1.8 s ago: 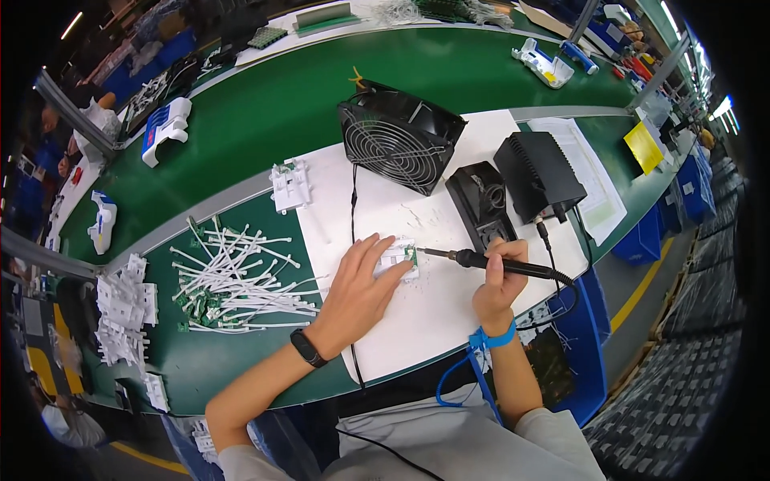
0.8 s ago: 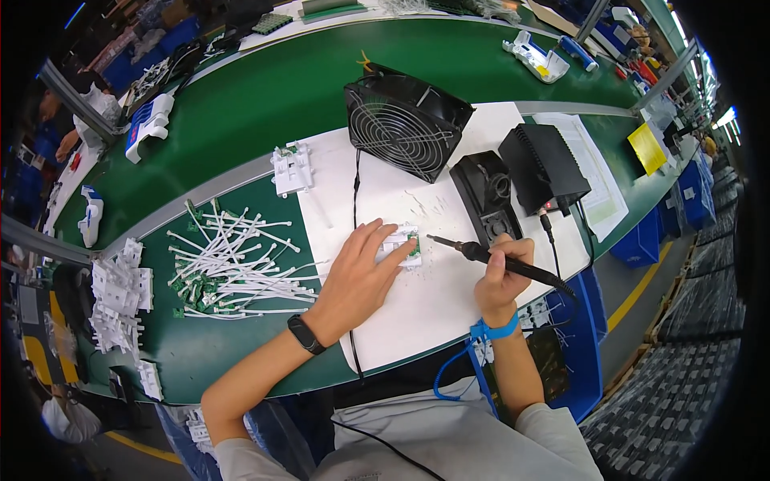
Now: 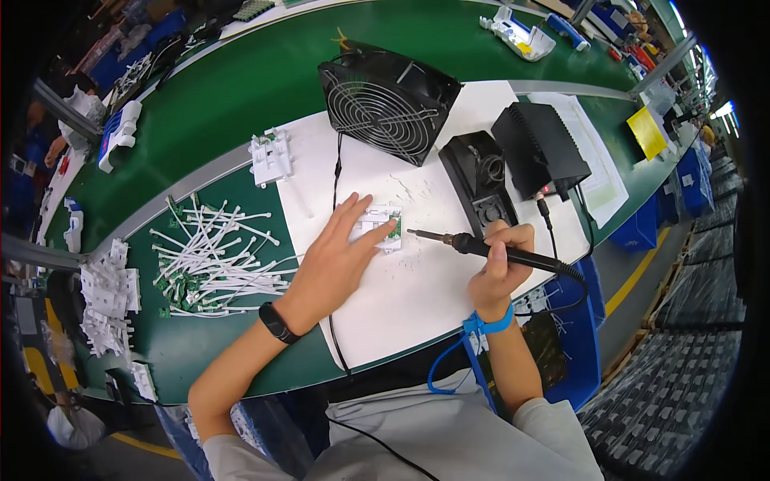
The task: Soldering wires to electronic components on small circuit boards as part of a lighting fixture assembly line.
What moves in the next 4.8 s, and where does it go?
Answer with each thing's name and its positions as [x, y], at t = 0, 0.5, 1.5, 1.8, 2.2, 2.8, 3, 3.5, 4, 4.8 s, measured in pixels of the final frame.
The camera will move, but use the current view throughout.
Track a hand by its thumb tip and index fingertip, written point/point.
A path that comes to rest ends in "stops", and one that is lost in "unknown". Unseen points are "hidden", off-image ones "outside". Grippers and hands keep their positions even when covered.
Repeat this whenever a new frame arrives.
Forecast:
black soldering iron: [485, 248] [484, 247] [488, 250] [505, 240] [498, 237] [457, 239] [456, 240] [455, 238] [477, 245] [469, 242]
left hand: [371, 251]/[393, 222] [368, 251]/[390, 225] [367, 251]/[390, 223] [380, 247]/[394, 214] [389, 263]/[392, 221] stops
right hand: [494, 239]/[492, 240] [471, 242]/[475, 242] [477, 242]/[480, 242] [498, 236]/[500, 235] [495, 231]/[498, 230] [450, 234]/[458, 230] [451, 234]/[459, 231] [452, 233]/[460, 233] [482, 236]/[486, 239] [473, 234]/[479, 238]

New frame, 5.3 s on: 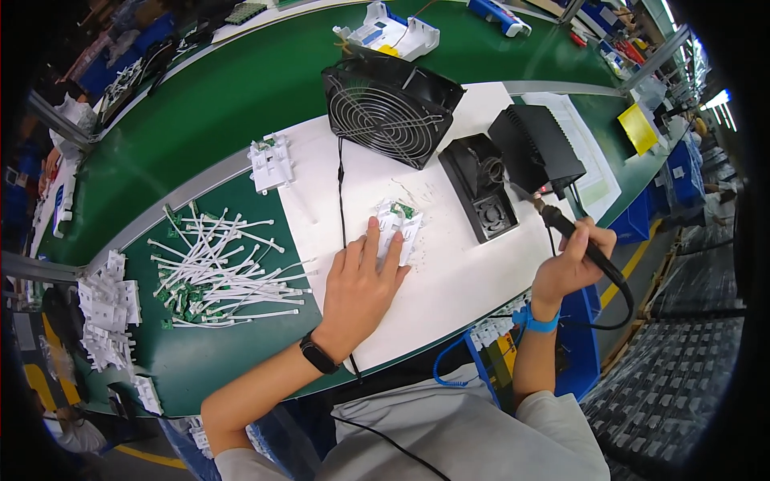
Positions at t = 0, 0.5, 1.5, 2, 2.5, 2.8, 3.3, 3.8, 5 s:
black soldering iron: [568, 228] [520, 179] [526, 187] [517, 187] stops
white plastic housing with green circuit board: [397, 231] [397, 231] [400, 234] [211, 161] [235, 174] stops
white plastic housing: [148, 394] [148, 394] [148, 394] [148, 394] [148, 394] [148, 394] [160, 392] [215, 326] [277, 289]
small green circuit board with white wire: hidden hidden hidden hidden hidden hidden hidden [223, 308] [285, 263]
left hand: [401, 269]/[395, 235] [404, 269]/[398, 234] [402, 265]/[399, 230] [230, 181]/[205, 163] [132, 261]/[108, 266] [151, 369]/[126, 381] [167, 374]/[140, 383] [240, 305]/[196, 309] [278, 269]/[271, 244]
right hand: [579, 223]/[573, 230] [503, 169]/[507, 169] [512, 179]/[516, 174] [502, 189]/[506, 172] [501, 235]/[501, 213] [365, 350]/[351, 338] [239, 284]/[240, 278] [241, 314]/[216, 301] [309, 277]/[300, 253]

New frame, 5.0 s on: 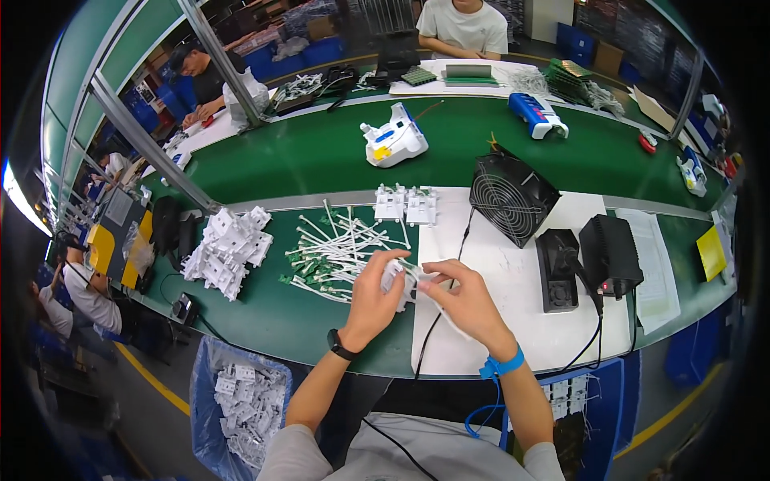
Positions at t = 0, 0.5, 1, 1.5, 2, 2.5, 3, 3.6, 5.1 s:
black soldering iron: [582, 275] [582, 275] [588, 273] [555, 292] [542, 303] [540, 299] [545, 302] [537, 305] [536, 296]
white plastic housing: [398, 283] [437, 281] [480, 294] [481, 284] [474, 288] [475, 288] [474, 284] [474, 284] [496, 284]
small green circuit board with white wire: [410, 269] [449, 273] [493, 291] [493, 274] [487, 283] [487, 283] [486, 281] [488, 282] [507, 267]
left hand: [402, 273]/[405, 255] [439, 277]/[441, 250] [485, 290]/[491, 258] [472, 306]/[479, 264] [456, 314]/[482, 297] [455, 314]/[483, 293] [449, 308]/[482, 289] [447, 304]/[479, 289] [490, 319]/[493, 293]
right hand: [423, 284]/[422, 268] [447, 310]/[443, 298] [577, 266]/[583, 260] [550, 291]/[559, 287] [537, 302]/[544, 303] [534, 300]/[542, 303] [540, 304]/[546, 308] [524, 313]/[535, 312] [529, 300]/[540, 304]

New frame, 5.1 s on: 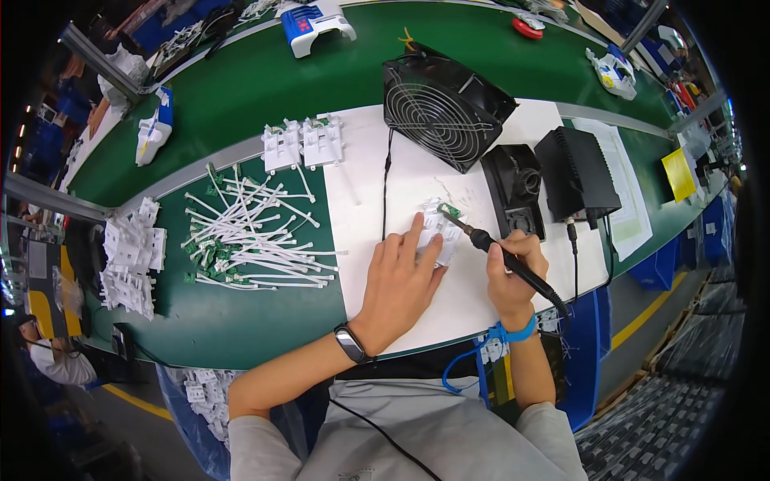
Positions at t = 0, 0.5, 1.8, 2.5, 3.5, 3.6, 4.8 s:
black soldering iron: [497, 250] [520, 248] [592, 249] [552, 185] stops
white plastic housing: [438, 232] [439, 231] [440, 227] [429, 216] [318, 149] stops
small green circuit board with white wire: [450, 212] [449, 211] [451, 211] [438, 199] [318, 126] stops
left hand: [437, 270]/[436, 238] [436, 270]/[437, 238] [436, 271]/[435, 239] [435, 253]/[425, 219] [166, 299]/[143, 301] [168, 297]/[145, 299] [177, 286]/[183, 275]
right hand: [484, 244]/[500, 247] [520, 236]/[526, 250] [598, 239]/[597, 256] [537, 198]/[548, 184] [236, 339]/[217, 316] [224, 329]/[205, 306] [197, 270]/[200, 266]

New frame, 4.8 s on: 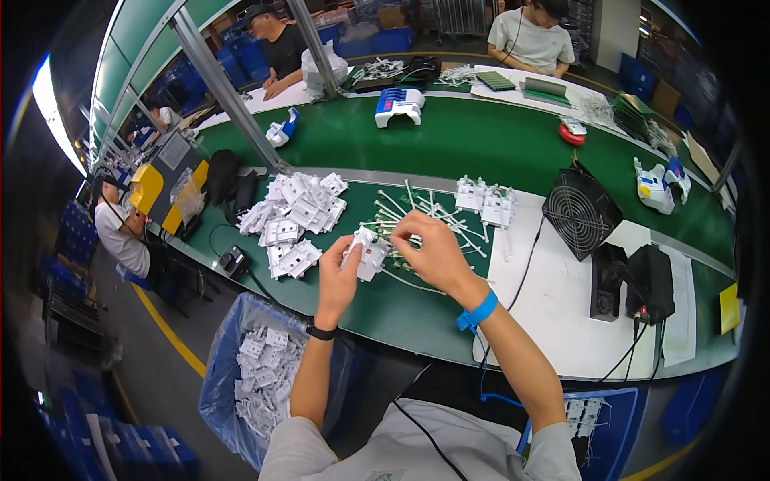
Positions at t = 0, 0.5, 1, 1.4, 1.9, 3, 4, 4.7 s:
black soldering iron: [629, 283] [629, 283] [629, 283] [627, 289] [618, 292] [611, 312] [594, 325] [599, 329]
white plastic housing: [367, 254] [388, 262] [465, 237] [542, 288] [550, 280] [545, 288] [539, 294] [539, 295]
small green circuit board with white wire: [384, 234] [402, 240] [480, 237] [553, 290] [558, 280] [554, 286] [549, 296] [549, 298]
left hand: [359, 244]/[366, 240] [398, 251]/[393, 248] [475, 231]/[460, 240] [551, 288]/[540, 279] [553, 282]/[548, 262] [535, 306]/[547, 277] [519, 310]/[546, 298] [522, 309]/[548, 290]
right hand: [396, 239]/[397, 238] [412, 246]/[415, 240] [469, 279]/[466, 265] [617, 288]/[625, 287] [614, 279]/[618, 282] [610, 299]/[615, 305] [596, 308]/[599, 321] [603, 311]/[605, 324]

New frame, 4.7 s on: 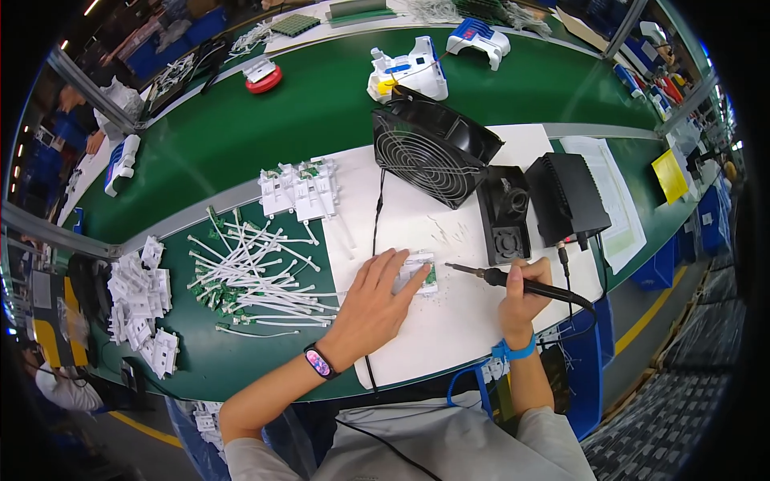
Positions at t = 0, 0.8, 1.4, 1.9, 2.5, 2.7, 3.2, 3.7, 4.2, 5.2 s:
black soldering iron: [514, 281] [506, 287] [537, 272] [509, 270] [479, 270] [477, 271] [481, 272] [472, 275] [487, 273] [495, 274]
white plastic housing: [415, 274] [407, 271] [410, 261] [417, 256] stops
small green circuit board with white wire: [430, 273] [421, 271] [425, 253] [423, 237] stops
left hand: [402, 297]/[424, 266] [390, 293]/[417, 266] [409, 290]/[416, 260] [422, 290]/[417, 255] stops
right hand: [511, 266]/[519, 277] [484, 278]/[498, 286] [521, 259]/[530, 263] [489, 264]/[499, 253] [468, 266]/[477, 259] [466, 267]/[475, 260] [471, 266]/[482, 260] [466, 270]/[476, 263] [488, 263]/[497, 261] [504, 260]/[511, 262]

